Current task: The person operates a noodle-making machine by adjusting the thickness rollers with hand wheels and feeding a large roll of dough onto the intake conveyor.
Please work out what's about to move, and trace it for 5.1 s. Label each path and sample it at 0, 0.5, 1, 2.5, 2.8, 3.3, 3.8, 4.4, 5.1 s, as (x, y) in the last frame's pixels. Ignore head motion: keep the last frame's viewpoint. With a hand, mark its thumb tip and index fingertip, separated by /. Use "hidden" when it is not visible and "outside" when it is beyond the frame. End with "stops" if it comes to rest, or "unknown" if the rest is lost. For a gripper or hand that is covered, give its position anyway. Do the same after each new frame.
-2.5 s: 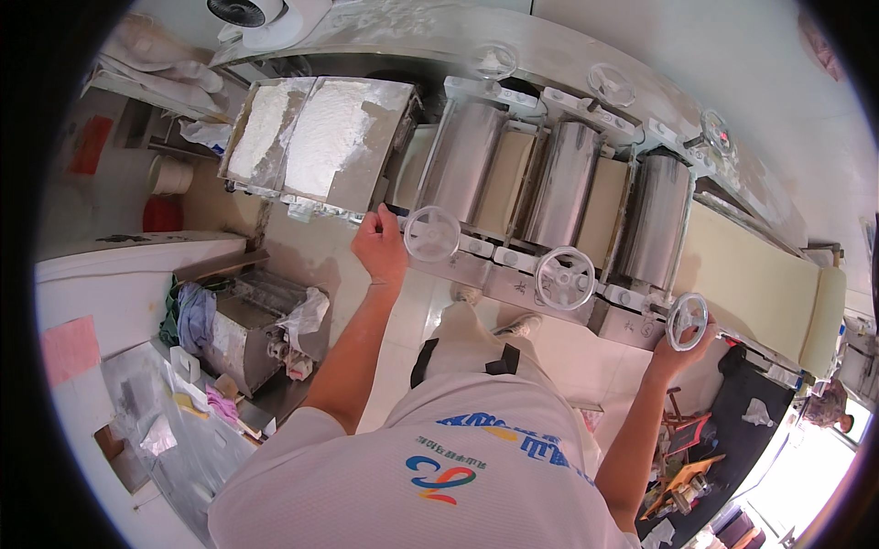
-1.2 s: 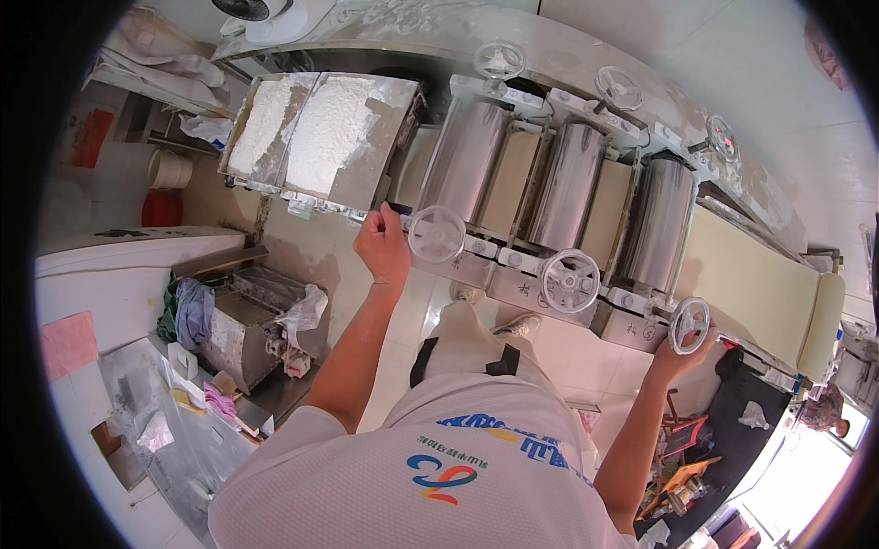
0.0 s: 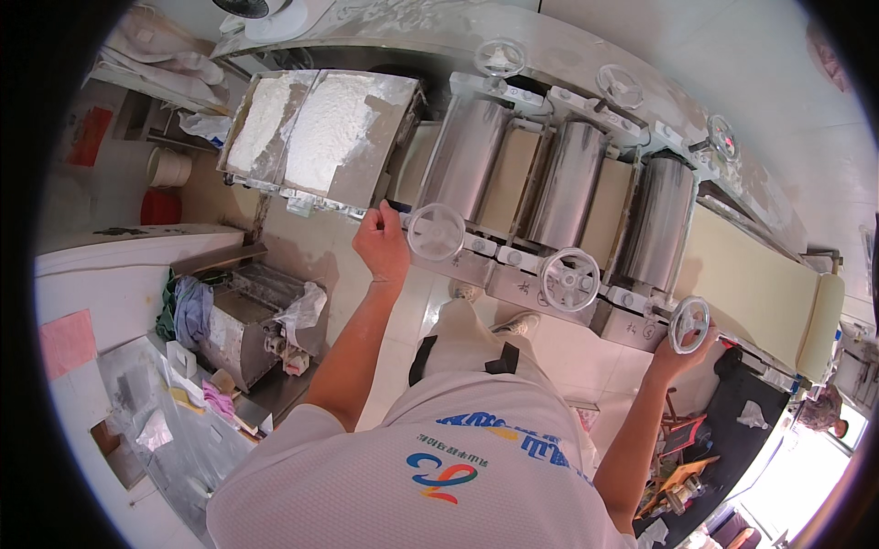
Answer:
left hand: (386, 204)/(390, 225) (387, 203)/(389, 227) (385, 202)/(389, 227) (381, 201)/(384, 226) (381, 202)/(384, 226) (382, 201)/(385, 227) (382, 201)/(384, 226) (382, 201)/(384, 226) (364, 207)/(364, 219)
right hand: (696, 323)/(704, 316) (697, 323)/(702, 316) (692, 318)/(697, 316) (697, 318)/(697, 318) (698, 318)/(697, 318) (697, 318)/(696, 318) (698, 318)/(697, 318) (692, 318)/(696, 318) (678, 316)/(678, 311)

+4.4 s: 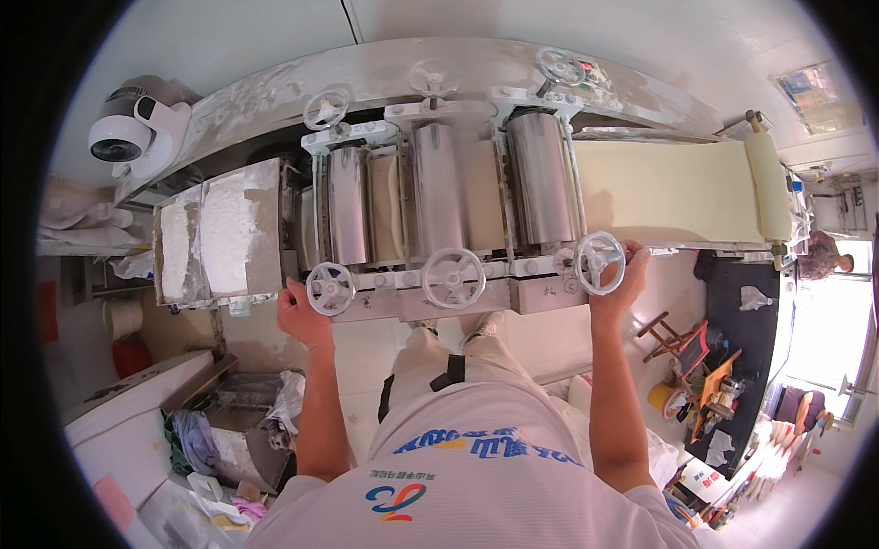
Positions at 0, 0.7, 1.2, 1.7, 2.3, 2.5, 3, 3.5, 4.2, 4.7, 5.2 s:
left hand: (292, 277)/(304, 298) (282, 289)/(288, 298) (279, 301)/(278, 309) (270, 317)/(281, 338) (275, 314)/(286, 336) (271, 316)/(282, 339) (275, 312)/(288, 335) (280, 304)/(289, 315) (284, 292)/(293, 306) (287, 291)/(301, 305) (291, 292)/(305, 307)
right hand: (619, 250)/(623, 248) (604, 254)/(603, 250) (594, 267)/(596, 255) (602, 277)/(604, 267) (604, 284)/(606, 273) (605, 285)/(605, 274) (606, 276)/(607, 266) (609, 262)/(606, 257) (611, 257)/(610, 252) (610, 257)/(612, 247) (616, 262)/(614, 241)

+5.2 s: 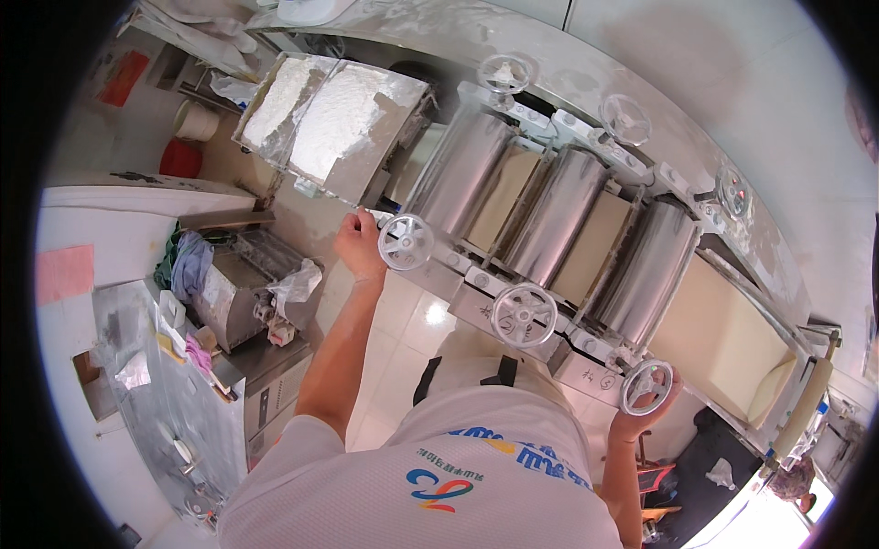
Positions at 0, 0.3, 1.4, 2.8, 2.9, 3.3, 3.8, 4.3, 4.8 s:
pale dough sheet: (718, 336) (718, 336) (718, 336) (715, 330) (720, 334) (716, 336) (719, 334) (705, 321) (704, 324)
left hand: (363, 209)/(368, 230) (363, 209)/(367, 230) (356, 213)/(351, 213) (756, 381)/(751, 371) (757, 384)/(753, 376) (735, 384)/(755, 352) (740, 380)/(758, 343) (700, 335)/(685, 293) (699, 331)/(681, 287)
right hand: (654, 384)/(664, 363) (652, 386)/(665, 366) (677, 378)/(680, 377) (753, 388)/(767, 383) (754, 396)/(769, 389) (764, 452)/(766, 446) (786, 377)/(782, 376) (777, 364)/(773, 359) (711, 442)/(724, 422)

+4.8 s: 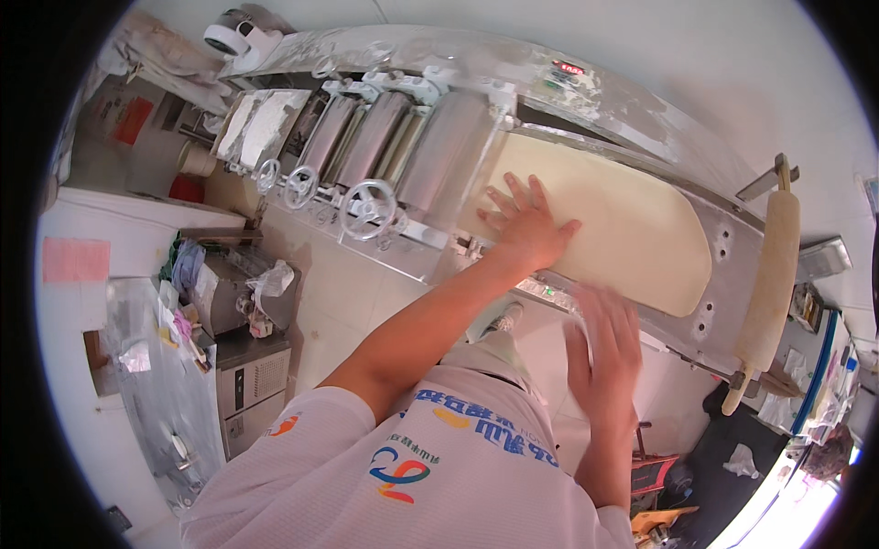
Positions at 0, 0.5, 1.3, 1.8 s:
pale dough sheet: (597, 226) (573, 209) stops
left hand: (574, 224)/(528, 178) (476, 351)/(501, 331) (296, 215)/(300, 218) (329, 187)/(334, 189)
right hand: (578, 336)/(590, 300) (593, 227)/(619, 195) (598, 219)/(628, 193) (585, 214)/(618, 190)

